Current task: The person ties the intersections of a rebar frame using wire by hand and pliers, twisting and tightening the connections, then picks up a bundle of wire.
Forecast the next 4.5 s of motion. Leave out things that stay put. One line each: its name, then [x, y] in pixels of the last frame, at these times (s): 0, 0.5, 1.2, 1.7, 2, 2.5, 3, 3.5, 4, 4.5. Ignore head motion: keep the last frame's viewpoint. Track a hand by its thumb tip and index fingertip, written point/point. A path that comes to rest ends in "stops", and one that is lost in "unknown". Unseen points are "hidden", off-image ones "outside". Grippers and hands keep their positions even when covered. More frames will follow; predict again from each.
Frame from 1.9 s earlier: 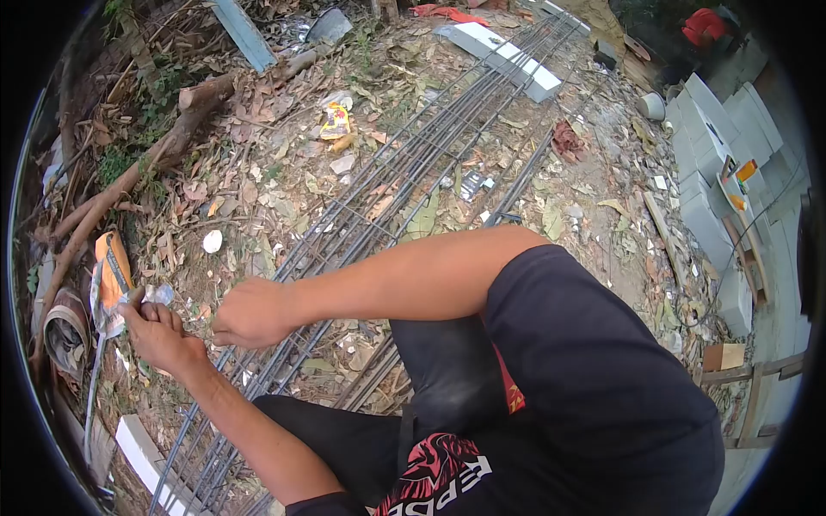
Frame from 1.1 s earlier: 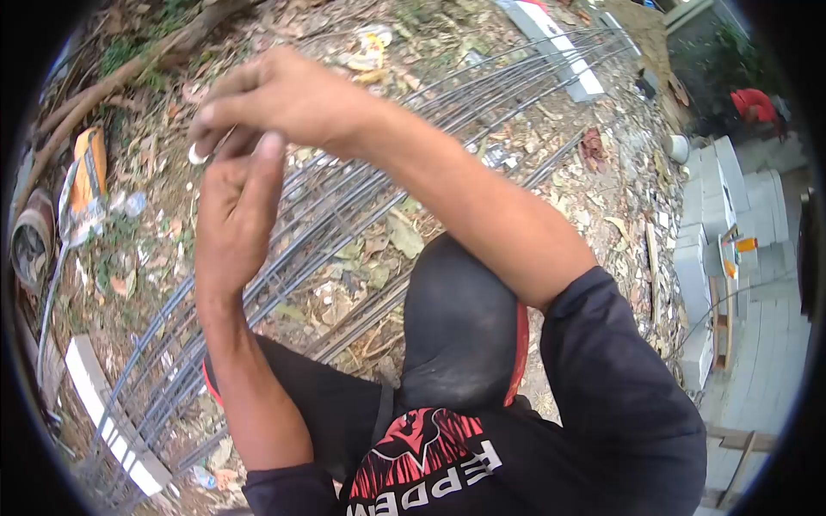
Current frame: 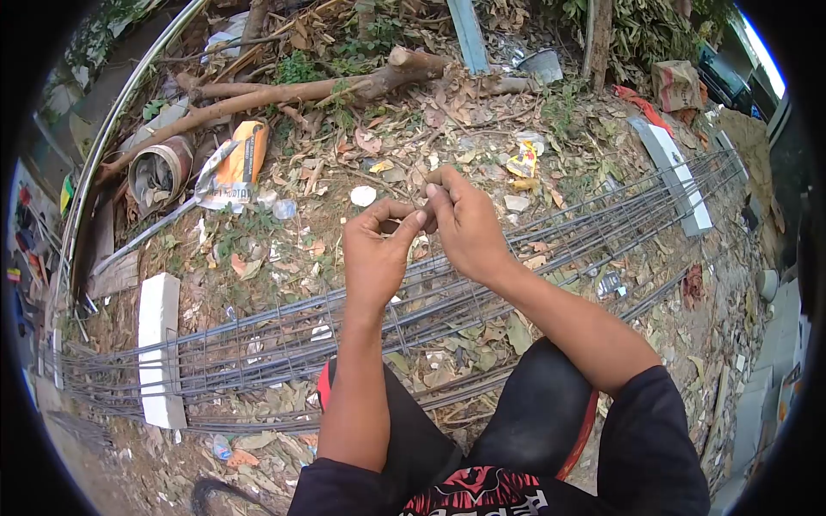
short piece of thin tie wire: [416, 217] [411, 202] [381, 219] [367, 226] hidden hidden hidden hidden [505, 258] [488, 324]
left hand: [422, 216]/[421, 219] [412, 202]/[413, 206] [368, 194]/[377, 198] [344, 194]/[358, 201] [274, 215]/[282, 220] [214, 250]/[221, 252] [274, 207]/[283, 211] [270, 216]/[277, 223] [490, 234]/[496, 242] [485, 322]/[471, 314]
right hand: [430, 190]/[425, 187] [420, 200]/[419, 200] [395, 222]/[390, 225] [369, 246]/[369, 257] [387, 286]/[389, 289] [529, 291]/[537, 298] [582, 249]/[582, 242] [537, 331]/[530, 332] [517, 282]/[508, 285] [524, 356]/[513, 351]

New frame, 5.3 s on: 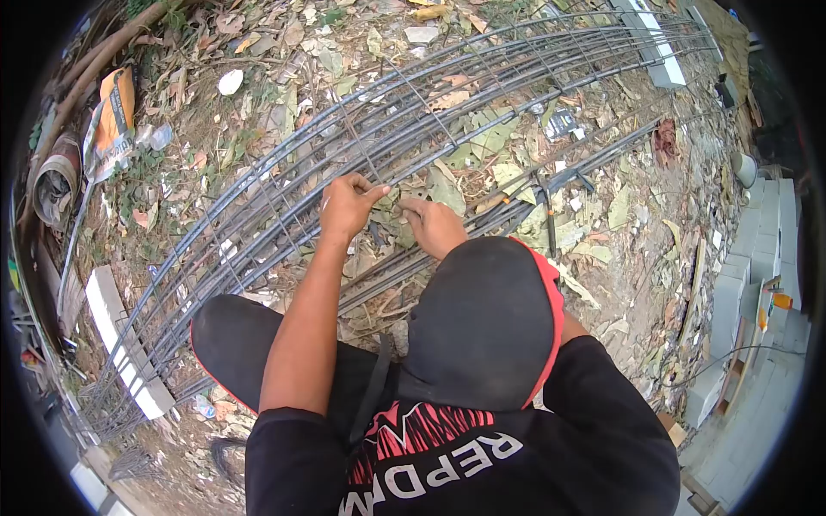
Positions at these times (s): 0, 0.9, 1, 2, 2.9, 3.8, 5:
short piece of thin tie wire: [394, 193] [390, 183] [388, 181] [395, 190] [389, 189] [386, 191] [391, 175]
left hand: [388, 191]/[370, 197] [386, 189]/[379, 191] [386, 189]/[379, 192] [385, 190]/[375, 194] [384, 191]/[376, 195] [372, 200]/[375, 188] [389, 175]/[387, 176]
right hand: [408, 214]/[400, 205] [401, 193]/[402, 188] [398, 184]/[402, 178] [415, 212]/[409, 194] [423, 249]/[423, 244] [388, 188]/[390, 200] [448, 259]/[435, 269]

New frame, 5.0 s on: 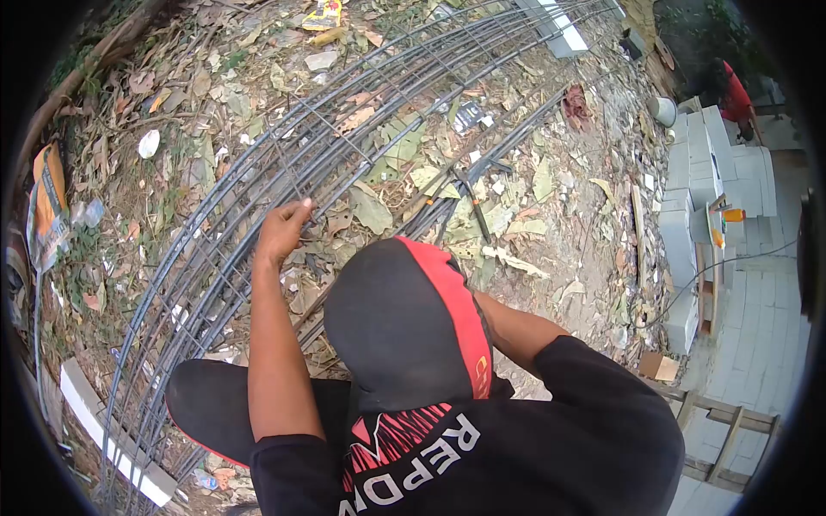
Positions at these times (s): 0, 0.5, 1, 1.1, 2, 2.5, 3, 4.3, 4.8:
metal tying pliers with orange-marked handles: [454, 179] [450, 179] [558, 119] [586, 97] [349, 226] [343, 226] [354, 237] stops
right hand: [386, 271]/[377, 284] [467, 214]/[476, 212] [548, 136]/[531, 152] [584, 110]/[550, 122] [373, 252]/[369, 232] [369, 251]/[361, 225] [372, 262]/[369, 224] [360, 270]/[363, 257] [370, 261]/[374, 241]

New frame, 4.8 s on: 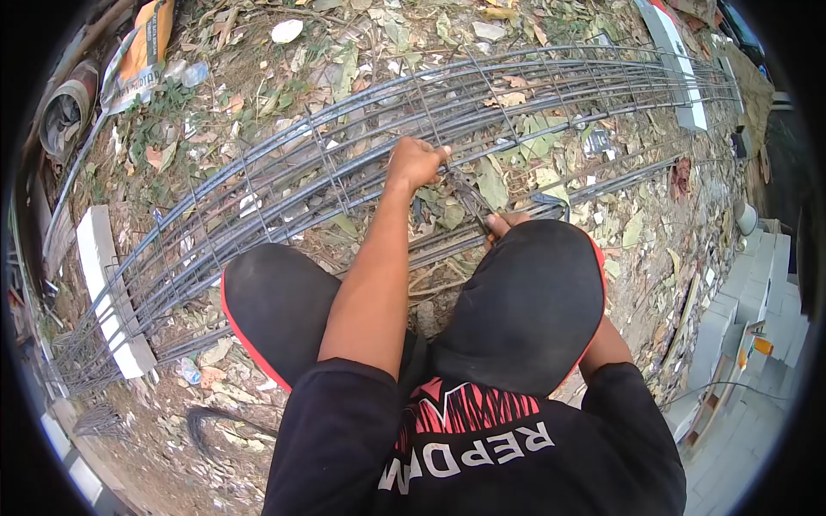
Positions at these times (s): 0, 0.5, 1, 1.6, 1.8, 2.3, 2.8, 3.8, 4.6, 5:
metal tying pliers with orange-marked handles: [471, 201] [484, 193] [479, 203] [475, 199] [490, 207] [492, 198] [494, 223] stops
short piece of thin tie wire: hidden hidden hidden hidden hidden [454, 173] [430, 196] [414, 229] [363, 212] [362, 201]
left hand: [449, 149]/[439, 165] [447, 150]/[435, 169] [449, 150]/[439, 166] [447, 148]/[432, 163] [486, 151]/[450, 150] [451, 169]/[442, 188] [426, 194]/[417, 211] [403, 218]/[416, 216] [360, 213]/[348, 201] [362, 194]/[352, 190]
right hand: [484, 230]/[489, 214] [499, 215]/[514, 184] [494, 229]/[504, 222] [492, 223]/[489, 230] [496, 237]/[495, 224] [503, 226]/[500, 217] [470, 187]/[473, 194] [421, 245]/[418, 251] [383, 258]/[373, 257] [385, 236]/[372, 236]

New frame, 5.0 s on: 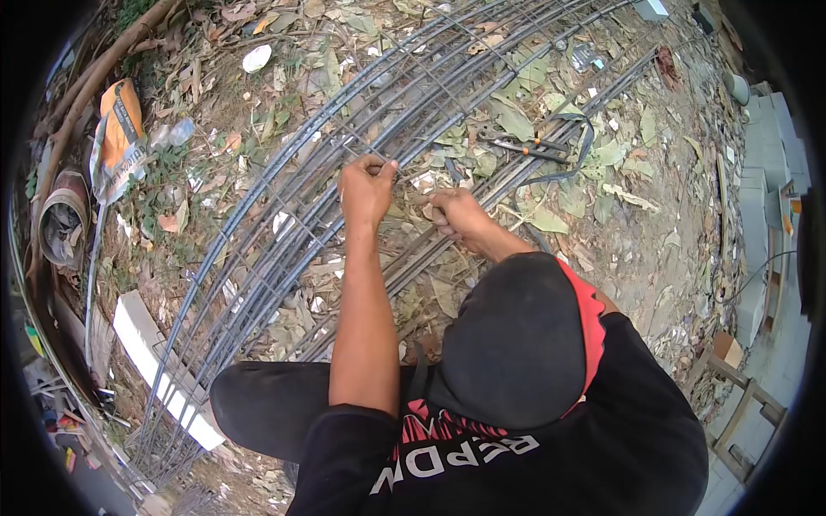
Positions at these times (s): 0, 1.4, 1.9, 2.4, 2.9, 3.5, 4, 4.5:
short piece of thin tie wire: [398, 172] [399, 175] [395, 165] [389, 156] [402, 169] [393, 167] [405, 174] [407, 170]
right hand: [433, 197]/[419, 203] [398, 179]/[391, 190] [405, 146]/[409, 140] [405, 156]/[407, 152] [428, 192]/[417, 165] [399, 163]/[414, 191] [412, 188]/[411, 191] [420, 162]/[431, 164]

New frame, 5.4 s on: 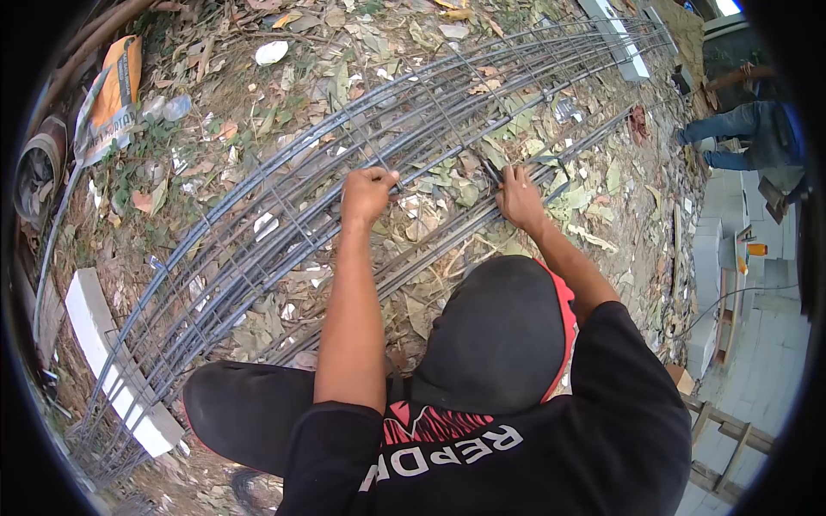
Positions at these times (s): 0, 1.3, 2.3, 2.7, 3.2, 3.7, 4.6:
metal tying pliers with orange-marked handles: [498, 175] [461, 202] [427, 202] [427, 212] [433, 218] [437, 224] [441, 219]
right hand: [500, 195]/[507, 171] [464, 221]/[480, 228] [446, 232]/[454, 223] [443, 231]/[449, 215] [436, 231]/[443, 227] [447, 243]/[455, 233] [451, 241]/[470, 221]

